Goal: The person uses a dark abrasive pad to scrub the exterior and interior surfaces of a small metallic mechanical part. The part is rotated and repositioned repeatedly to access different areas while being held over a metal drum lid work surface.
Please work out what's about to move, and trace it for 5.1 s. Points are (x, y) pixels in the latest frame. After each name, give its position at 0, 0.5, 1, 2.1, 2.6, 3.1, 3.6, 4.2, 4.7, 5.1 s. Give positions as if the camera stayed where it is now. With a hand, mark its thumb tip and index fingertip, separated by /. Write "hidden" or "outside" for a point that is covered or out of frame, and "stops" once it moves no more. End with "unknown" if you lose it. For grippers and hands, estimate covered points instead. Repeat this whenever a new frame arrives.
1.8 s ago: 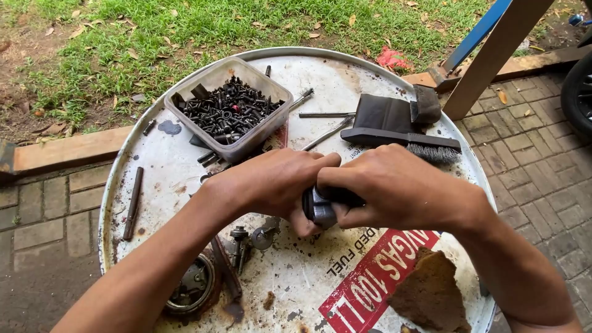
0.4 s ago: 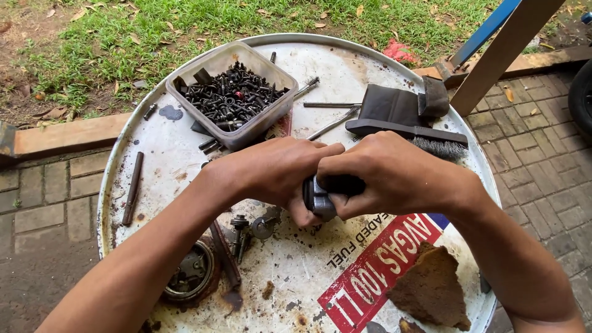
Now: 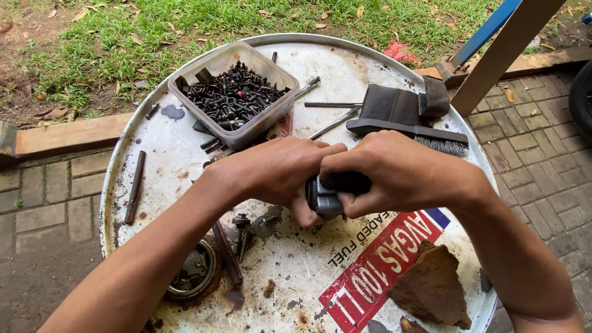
dark folded abrasive pad: (348, 182) (348, 179) (344, 185) (369, 180) (365, 184) (355, 187) (360, 180) (357, 181) (364, 178) (358, 180)
left hand: (306, 226)/(327, 173) (308, 227)/(327, 173) (307, 223)/(328, 174) (320, 230)/(318, 168) (321, 233)/(318, 167) (316, 234)/(321, 169) (316, 233)/(322, 168) (311, 234)/(327, 167) (310, 235)/(324, 170) (311, 230)/(329, 177)
right hand: (348, 204)/(334, 191) (349, 200)/(334, 186) (338, 204)/(338, 190) (354, 195)/(344, 184) (346, 196)/(353, 186) (338, 203)/(338, 188) (350, 195)/(334, 187) (347, 196)/(341, 187) (349, 196)/(354, 190) (343, 200)/(320, 188)

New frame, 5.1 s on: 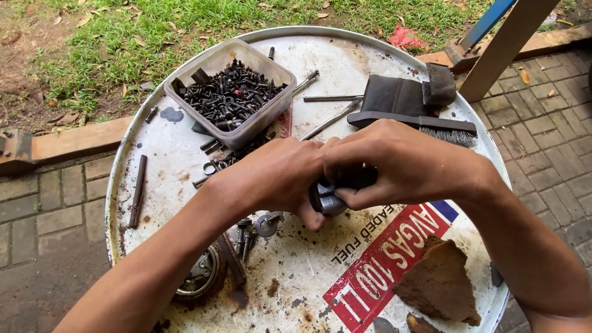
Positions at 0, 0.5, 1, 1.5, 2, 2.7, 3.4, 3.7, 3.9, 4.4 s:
left hand: (312, 227)/(328, 173) (314, 230)/(334, 159) (319, 229)/(337, 165) (312, 233)/(326, 163) (315, 232)/(315, 173) (313, 232)/(341, 155) (316, 227)/(321, 169) stops
right hand: (341, 198)/(316, 186) (344, 197)/(346, 187) (331, 199)/(306, 189) (347, 194)/(326, 179) (340, 196)/(333, 180) (344, 195)/(316, 173) (349, 193)/(335, 186) (340, 199)/(348, 191) (346, 196)/(338, 187) (344, 201)/(351, 196)

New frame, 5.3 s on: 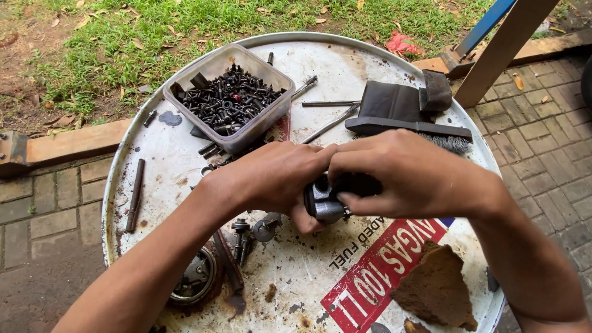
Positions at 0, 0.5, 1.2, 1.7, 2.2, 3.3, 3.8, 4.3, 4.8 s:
dark folded abrasive pad: (357, 184) (353, 190) (351, 186) (344, 189) (330, 193) (364, 185) (345, 196) (359, 187) (363, 186)
left hand: (309, 237)/(332, 161) (305, 241)/(332, 166) (308, 229)/(307, 185) (308, 228)/(310, 191) (321, 236)/(323, 187) (321, 234)/(322, 176) (321, 221)/(321, 175) (316, 233)/(320, 171) (316, 235)/(321, 171)
right hand: (341, 198)/(340, 189) (336, 205)/(329, 188) (338, 203)/(332, 191) (331, 203)/(326, 188) (316, 202)/(307, 186) (352, 199)/(345, 188) (341, 211)/(346, 194) (342, 202)/(336, 184) (346, 196)/(344, 183)

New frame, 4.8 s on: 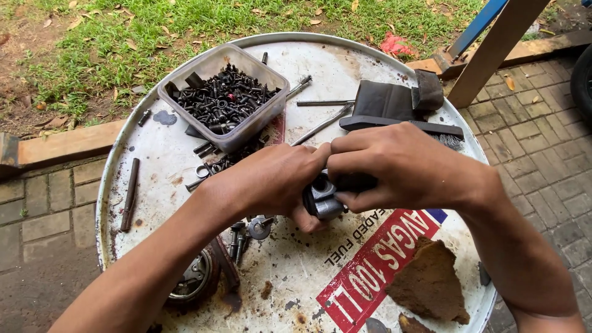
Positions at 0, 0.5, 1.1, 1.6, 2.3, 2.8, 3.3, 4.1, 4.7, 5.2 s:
small metal carburetor body: (324, 197) (323, 210) (320, 201) (320, 199) (323, 198) (315, 204) (325, 206) (326, 206) (326, 212) (322, 198)
dark folded abrasive pad: (355, 182) (326, 192) (345, 186) (343, 188) (345, 189) (326, 193) (327, 189) (329, 189) (311, 192) (345, 186)
left hand: (310, 232)/(315, 169) (303, 226)/(332, 179) (305, 226)/(327, 169) (305, 233)/(312, 172) (305, 231)/(316, 171) (310, 230)/(324, 185) (307, 233)/(320, 180) (308, 236)/(318, 173) (306, 228)/(345, 185) (305, 234)/(316, 172)
right hand: (339, 192)/(337, 180) (312, 205)/(305, 185) (335, 200)/(335, 185) (345, 204)/(346, 187) (343, 195)/(335, 183) (319, 209)/(313, 182) (329, 200)/(315, 183) (330, 200)/(340, 174) (309, 207)/(297, 180) (348, 203)/(335, 188)

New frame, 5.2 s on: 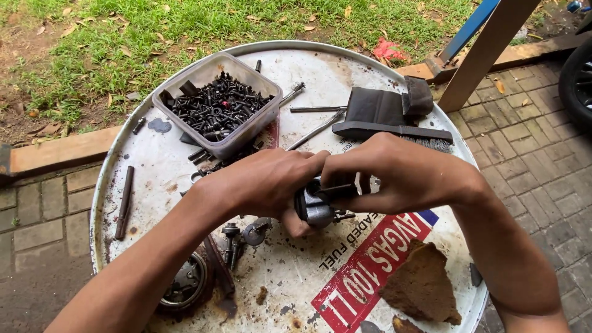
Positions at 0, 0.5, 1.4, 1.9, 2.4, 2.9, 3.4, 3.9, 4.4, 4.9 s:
dark folded abrasive pad: (338, 191) (341, 196) (336, 197) (361, 175) (340, 190) (338, 199) (339, 196) (340, 196) (341, 197) (339, 187)
left hand: (300, 239)/(310, 177) (297, 237)/(309, 177) (303, 242)/(311, 178) (303, 245)/(311, 178) (305, 243)/(320, 167) (303, 242)/(311, 177) (304, 241)/(312, 174) (304, 238)/(310, 173) stops
right hand: (340, 208)/(328, 193) (330, 212)/(338, 196) (325, 215)/(315, 200) (343, 198)/(346, 191) (335, 206)/(332, 192) (332, 204)/(341, 194) (328, 206)/(331, 194) (331, 204)/(331, 195) (328, 207)/(330, 195) (323, 196)/(331, 188)

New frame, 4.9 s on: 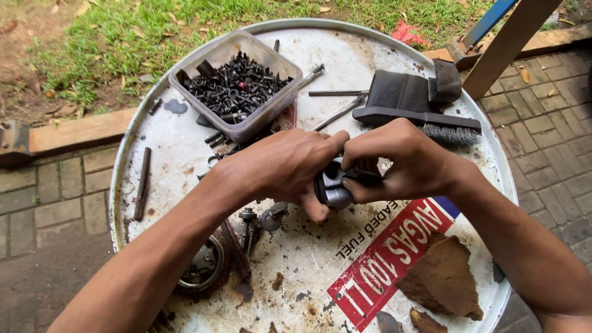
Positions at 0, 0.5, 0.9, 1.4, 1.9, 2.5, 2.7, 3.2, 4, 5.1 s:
small metal carburetor body: (334, 188) (334, 183) (333, 187) (333, 188) (334, 194) (336, 192) (336, 197) (336, 198) (337, 197) (334, 201)
dark folded abrasive pad: (363, 175) (371, 157) (368, 175) (356, 174) (338, 179) (342, 175) (329, 178) (337, 180) (339, 180) (320, 181)
left hand: (319, 224)/(329, 155) (316, 214)/(325, 162) (321, 223)/(322, 162) (321, 222)/(325, 162) (327, 214)/(329, 170) (324, 226)/(328, 161) (328, 208)/(340, 172) (326, 212)/(326, 162) (323, 228)/(327, 167) (321, 220)/(332, 171)
right hand: (345, 183)/(353, 176) (360, 174)/(353, 161) (360, 185)/(341, 174) (351, 188)/(348, 172) (330, 195)/(336, 176) (348, 188)/(365, 164) (329, 192)/(341, 173) (334, 191)/(332, 184) (339, 197)/(340, 187) (325, 195)/(326, 170)

